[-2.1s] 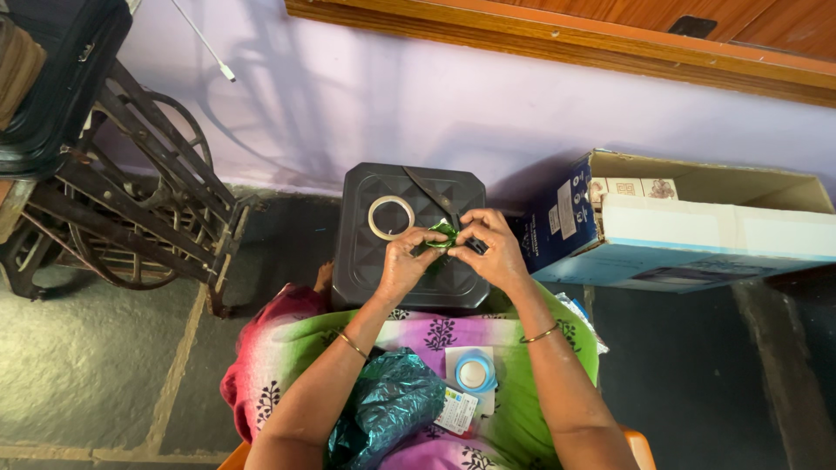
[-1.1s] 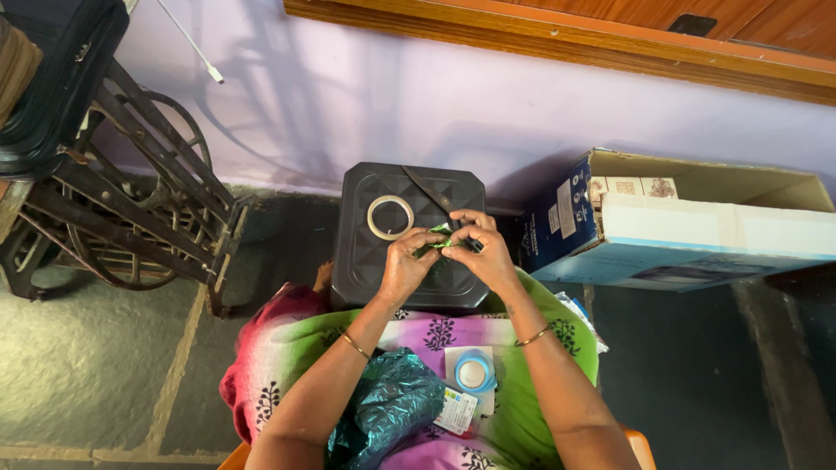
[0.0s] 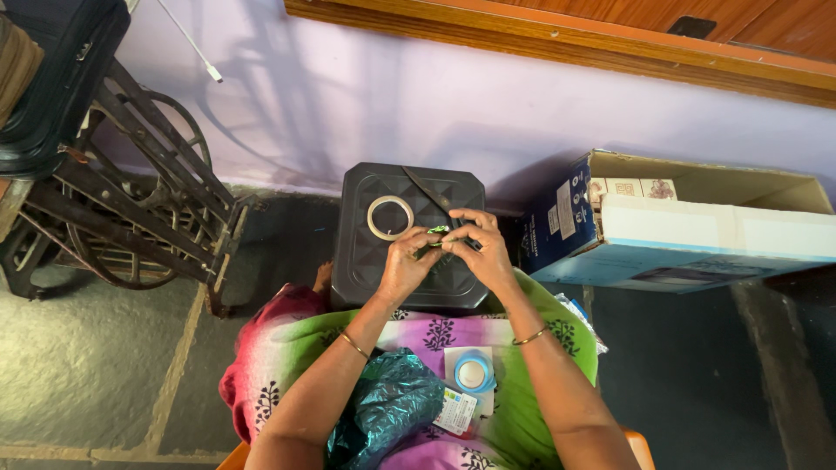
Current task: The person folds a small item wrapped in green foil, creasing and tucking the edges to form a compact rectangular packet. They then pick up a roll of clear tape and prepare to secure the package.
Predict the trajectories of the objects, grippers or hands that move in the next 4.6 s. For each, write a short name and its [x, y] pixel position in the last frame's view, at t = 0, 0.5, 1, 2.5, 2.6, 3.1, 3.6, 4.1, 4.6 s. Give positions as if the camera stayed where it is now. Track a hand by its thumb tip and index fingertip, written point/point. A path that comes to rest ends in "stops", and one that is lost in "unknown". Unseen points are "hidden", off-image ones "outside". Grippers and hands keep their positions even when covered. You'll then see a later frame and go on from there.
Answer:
left hand: [443, 251]/[442, 237] [445, 248]/[442, 240] [443, 250]/[443, 243] [437, 251]/[434, 239] [437, 250]/[434, 238] [438, 257]/[445, 243] [433, 256]/[442, 244] [434, 257]/[426, 245] [434, 258]/[429, 242]
right hand: [445, 247]/[446, 238] [470, 225]/[470, 226] [448, 249]/[451, 240] [449, 258]/[461, 244] [450, 257]/[461, 245] [482, 224]/[474, 233] [464, 246]/[460, 238] [463, 249]/[459, 239] [451, 244]/[453, 237]

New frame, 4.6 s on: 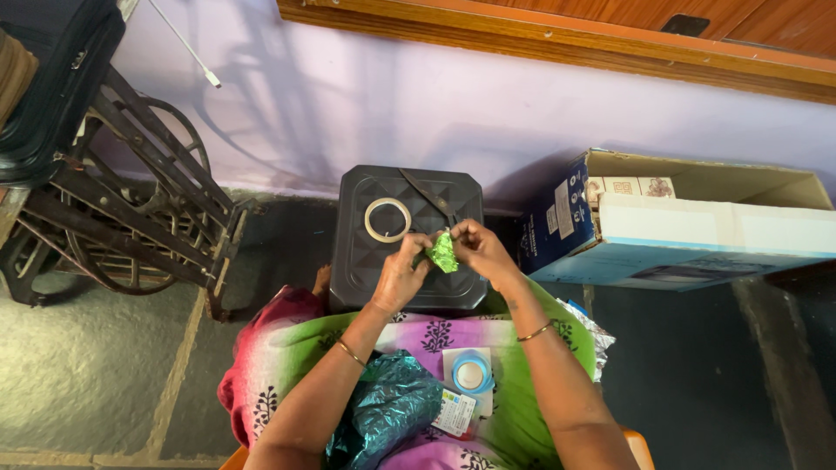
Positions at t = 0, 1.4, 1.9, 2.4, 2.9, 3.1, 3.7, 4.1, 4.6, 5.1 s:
small green foil-wrapped packet: [441, 252] [434, 251] [434, 256] [429, 259] [431, 258] [431, 258] [431, 259] [432, 252] [431, 246] [428, 242]
left hand: [431, 260]/[425, 244] [422, 251]/[426, 242] [421, 249]/[415, 247] [416, 242]/[411, 239] [418, 242]/[413, 237] [420, 242]/[415, 238] [424, 245]/[416, 243] [417, 241]/[410, 238] [414, 251]/[411, 238] [425, 252]/[419, 242]
right hand: [448, 245]/[449, 239] [435, 256]/[441, 244] [449, 241]/[455, 235] [445, 258]/[438, 241] [441, 255]/[438, 236] [443, 255]/[435, 238] [443, 255]/[443, 248] [435, 288]/[452, 241] [430, 270]/[460, 231] [424, 272]/[446, 246]

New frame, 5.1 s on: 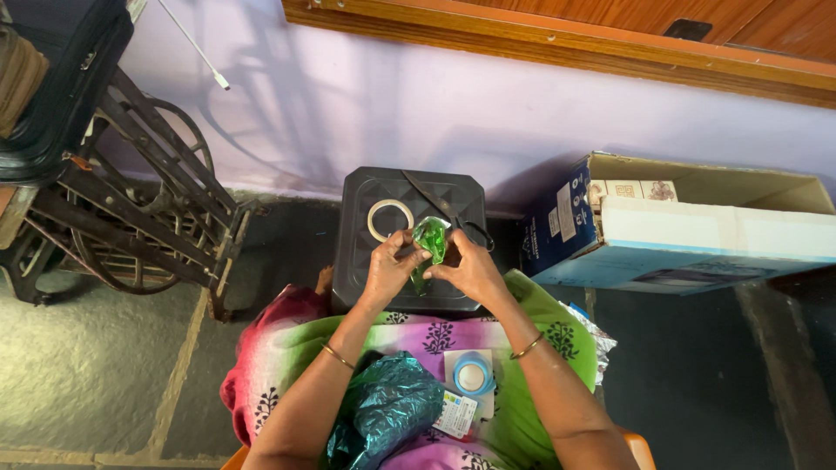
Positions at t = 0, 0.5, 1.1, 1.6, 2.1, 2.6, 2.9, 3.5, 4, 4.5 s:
small green foil-wrapped packet: [430, 243] [431, 243] [420, 234] [419, 228] [417, 235] [418, 235] [419, 236] [417, 234] [418, 239] [426, 239]
left hand: [427, 253]/[421, 243] [429, 253]/[423, 236] [432, 258]/[412, 245] [413, 245]/[407, 228] [431, 254]/[413, 235] [413, 237]/[409, 235] [416, 240]/[410, 238] [420, 249]/[416, 240] [430, 253]/[424, 238] [410, 239]/[408, 224]
right hand: [425, 274]/[448, 247] [423, 273]/[448, 247] [432, 274]/[431, 246] [442, 249]/[451, 238] [435, 249]/[439, 242] [430, 253]/[432, 244] [422, 256]/[434, 244] [427, 254]/[431, 230] [428, 258]/[433, 227] [439, 252]/[439, 227]

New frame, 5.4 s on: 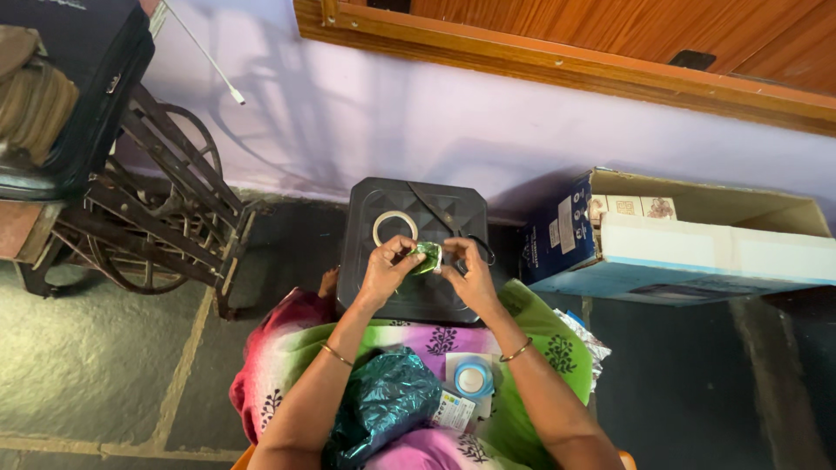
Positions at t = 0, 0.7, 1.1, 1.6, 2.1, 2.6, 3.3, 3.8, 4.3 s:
small green foil-wrapped packet: [426, 257] [424, 261] [423, 260] [422, 261] [418, 254] [423, 257] [438, 264] [444, 253] [451, 247]
left hand: [421, 255]/[420, 252] [422, 259]/[426, 251] [425, 256]/[424, 249] [418, 258]/[412, 232] [417, 266]/[399, 237] [417, 272]/[424, 260] [421, 278]/[431, 267] [458, 272]/[434, 258] [445, 253]/[433, 249]
right hand: [440, 269]/[449, 243] [446, 265]/[437, 254] [445, 268]/[434, 256] [442, 268]/[431, 257] [434, 268]/[432, 258] [435, 274]/[434, 261] [444, 264]/[452, 267] [455, 253]/[462, 257] [459, 245]/[458, 261]

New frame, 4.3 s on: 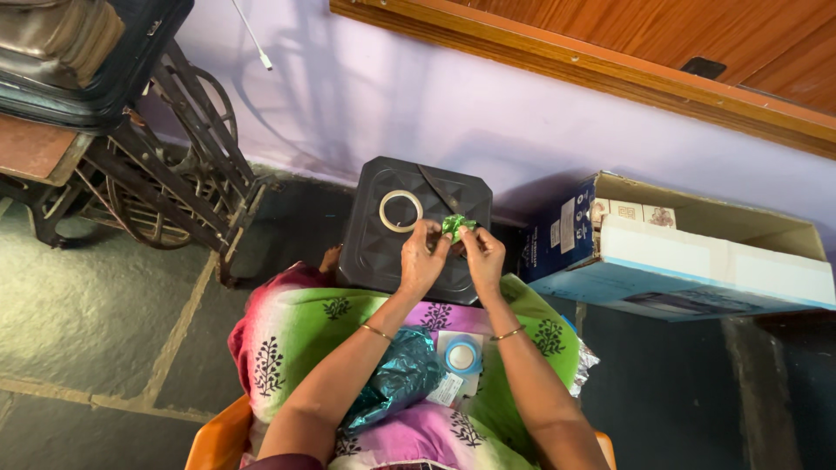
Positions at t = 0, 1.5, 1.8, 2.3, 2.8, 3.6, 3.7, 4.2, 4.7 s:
left hand: [449, 234]/[438, 229] [447, 238]/[445, 225] [446, 235]/[446, 224] [445, 237]/[450, 225] stops
right hand: [463, 229]/[461, 244] [458, 236]/[468, 229] [457, 236]/[467, 229] [458, 237]/[463, 233] [452, 249]/[459, 220] [453, 241]/[462, 237] [469, 234]/[475, 232] [459, 243]/[466, 231] [450, 245]/[460, 237]

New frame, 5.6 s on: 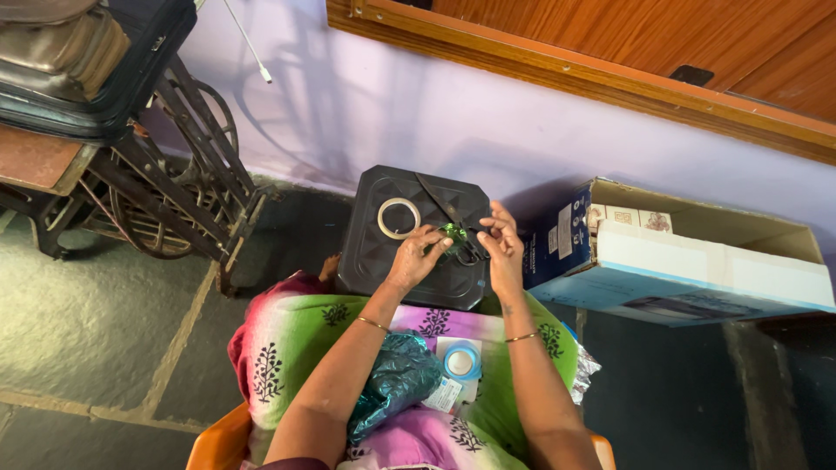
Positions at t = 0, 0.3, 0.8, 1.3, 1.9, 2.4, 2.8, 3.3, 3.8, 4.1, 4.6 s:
right hand: [480, 237]/[481, 225] [465, 246]/[466, 232] [457, 244]/[459, 240] [460, 241]/[459, 241] [470, 242]/[475, 230] [462, 243]/[472, 228] [463, 239]/[477, 224] [466, 239]/[470, 238] [458, 246]/[457, 230] [459, 245]/[459, 233] [459, 245]/[471, 233]

